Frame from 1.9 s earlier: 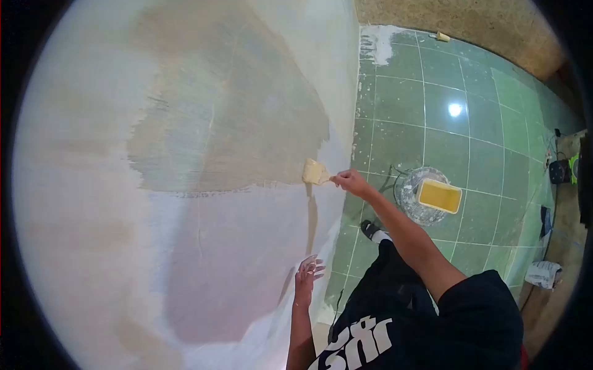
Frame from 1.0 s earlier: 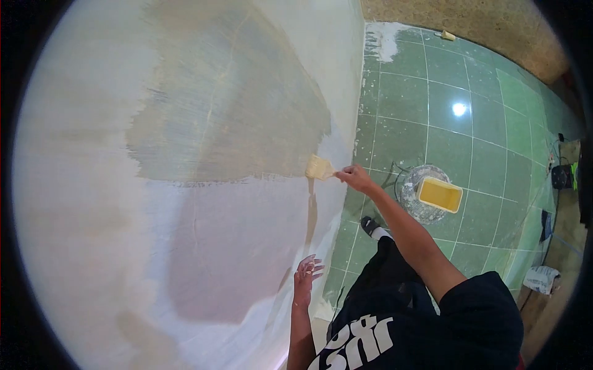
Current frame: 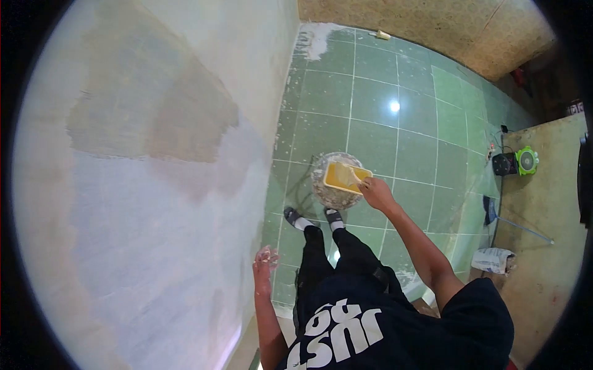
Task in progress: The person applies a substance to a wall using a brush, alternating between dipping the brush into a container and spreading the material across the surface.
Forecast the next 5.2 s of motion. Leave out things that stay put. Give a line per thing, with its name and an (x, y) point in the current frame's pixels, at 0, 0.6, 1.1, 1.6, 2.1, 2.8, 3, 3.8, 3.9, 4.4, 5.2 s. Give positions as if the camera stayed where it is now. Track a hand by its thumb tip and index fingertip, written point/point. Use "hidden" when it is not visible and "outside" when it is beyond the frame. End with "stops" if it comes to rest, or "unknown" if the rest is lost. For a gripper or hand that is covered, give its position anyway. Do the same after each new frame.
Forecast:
wide paintbrush with wooden handle: (351, 177) (340, 176) (346, 178) (343, 178) (355, 179) (359, 187) stops
left hand: (268, 254)/(269, 247) (278, 259)/(279, 254) (271, 257)/(273, 251) (277, 253)/(278, 248) (274, 251)/(276, 245) (276, 252)/(278, 246) (277, 253)/(279, 247) (274, 259)/(275, 253) stops
right hand: (358, 184)/(363, 186) (344, 175)/(347, 176) (353, 177)/(357, 177) (348, 178)/(350, 180) (365, 183)/(368, 183) (363, 201)/(367, 201) (363, 202)/(367, 202) (362, 203)/(367, 204) (362, 203)/(366, 204) (362, 202)/(366, 203) (365, 203)/(369, 198)

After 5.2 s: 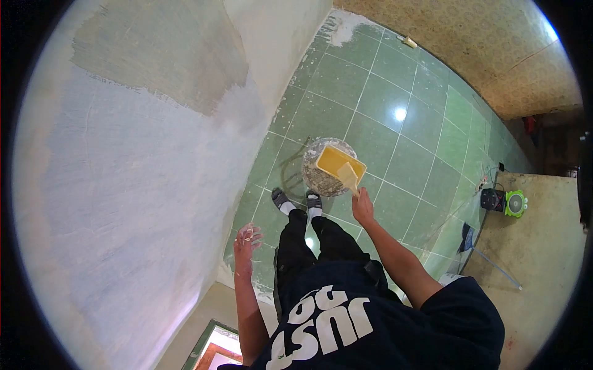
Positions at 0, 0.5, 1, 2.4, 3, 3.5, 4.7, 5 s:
wide paintbrush with wooden handle: (349, 179) (352, 178) (313, 148) hidden (190, 135) (86, 101) (154, 93) (194, 112)
left hand: (250, 230)/(251, 224) (247, 233)/(248, 224) (224, 246)/(227, 235) (170, 237)/(175, 227) (166, 248)/(171, 240) (167, 249)/(172, 239) (178, 224)/(185, 217) (178, 213)/(185, 207)
right hand: (354, 194)/(359, 191) (358, 196)/(364, 190) (329, 165)/(335, 158) unknown

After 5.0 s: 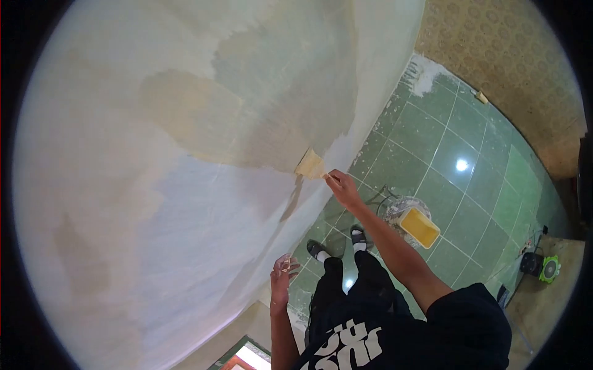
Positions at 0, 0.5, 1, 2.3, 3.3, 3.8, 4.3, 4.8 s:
wide paintbrush with wooden handle: (315, 167) (323, 167) (324, 177) (303, 179) (292, 193) (236, 185) (281, 185) (313, 181)
left hand: (286, 262)/(289, 254) (300, 263)/(300, 256) (297, 276)/(297, 273) (293, 283)/(292, 276) (262, 295)/(264, 288) (278, 290)/(278, 284) (274, 294)/(275, 289) (272, 272)/(275, 265)
right hand: (326, 176)/(328, 178) (335, 173)/(339, 176) (333, 184)/(336, 187) (319, 185)/(329, 191) (306, 203)/(316, 211) (263, 208)/(274, 219) (300, 197)/(310, 208) (328, 191)/(332, 198)

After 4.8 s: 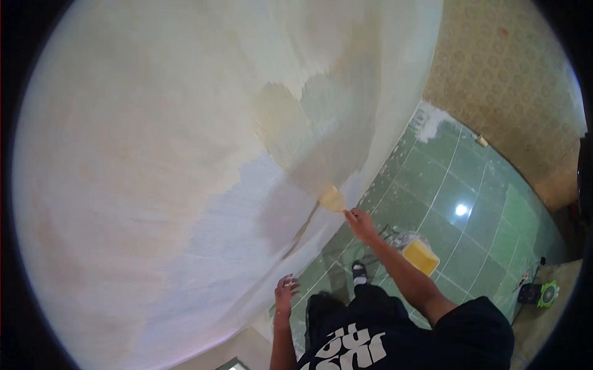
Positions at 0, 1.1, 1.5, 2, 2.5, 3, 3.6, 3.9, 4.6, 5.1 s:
wide paintbrush with wooden handle: (335, 202) (351, 202) (345, 141) (349, 208) (327, 188) (347, 223) (398, 271) (428, 295) (426, 258) (421, 254)
left hand: (289, 280)/(291, 275) (285, 296)/(286, 287) (295, 289)/(297, 282) (288, 298)/(289, 292) (291, 296)/(293, 289) (291, 306)/(291, 299) (299, 327)/(302, 318) (314, 344)/(317, 335) (359, 327)/(358, 323) (375, 323)/(373, 319)
right hand: (347, 211)/(349, 217) (359, 209)/(362, 217) (369, 160)/(369, 176) (358, 216)/(360, 223) (346, 207)/(349, 218) (356, 231)/(360, 236) (406, 285)/(403, 293) (436, 307)/(434, 309) (431, 260)/(434, 259) (425, 252)/(426, 251)

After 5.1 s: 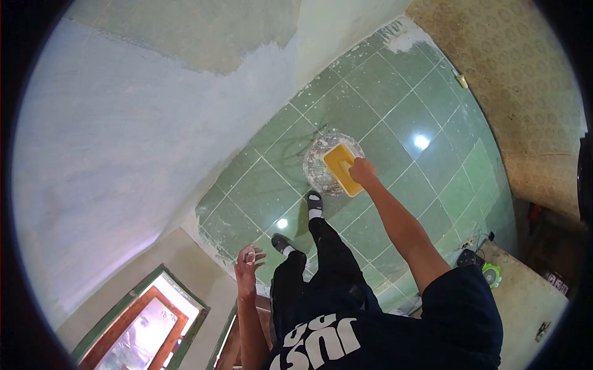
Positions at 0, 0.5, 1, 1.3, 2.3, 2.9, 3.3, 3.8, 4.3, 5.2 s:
wide paintbrush with wooden handle: (347, 166) (353, 173) (349, 177) (343, 167) (353, 188) stops
left hand: (251, 254)/(255, 246) (248, 257)/(249, 247) (239, 264)/(241, 255) (230, 268)/(234, 259) (239, 272)/(240, 261) (245, 269)/(248, 257) (251, 266)/(253, 255) stops
right hand: (353, 167)/(355, 166) (361, 179)/(366, 179) (354, 181)/(357, 181) (349, 170)/(350, 169) (356, 207)/(360, 203) (359, 207)/(363, 208) stops

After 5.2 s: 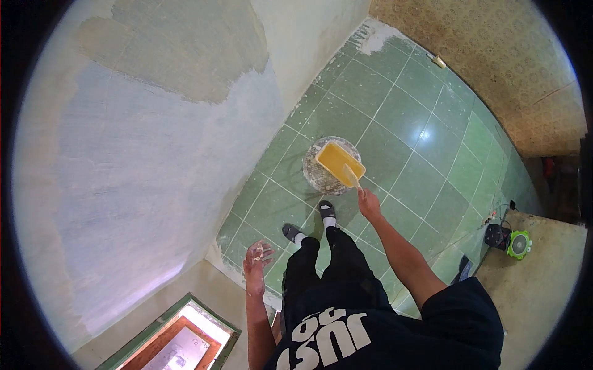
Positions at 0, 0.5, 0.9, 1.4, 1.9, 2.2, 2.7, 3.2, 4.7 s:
wide paintbrush with wooden handle: (352, 177) (353, 174) (350, 178) (354, 176) (353, 178) (352, 177) (278, 143) (81, 94) (172, 104)
right hand: (360, 189)/(362, 195) (360, 189)/(363, 193) (357, 194)/(363, 192) (361, 194)/(366, 188) (360, 195)/(365, 195) (358, 192)/(362, 191) (294, 158)/(300, 168) (91, 104)/(101, 120) (176, 108)/(189, 116)

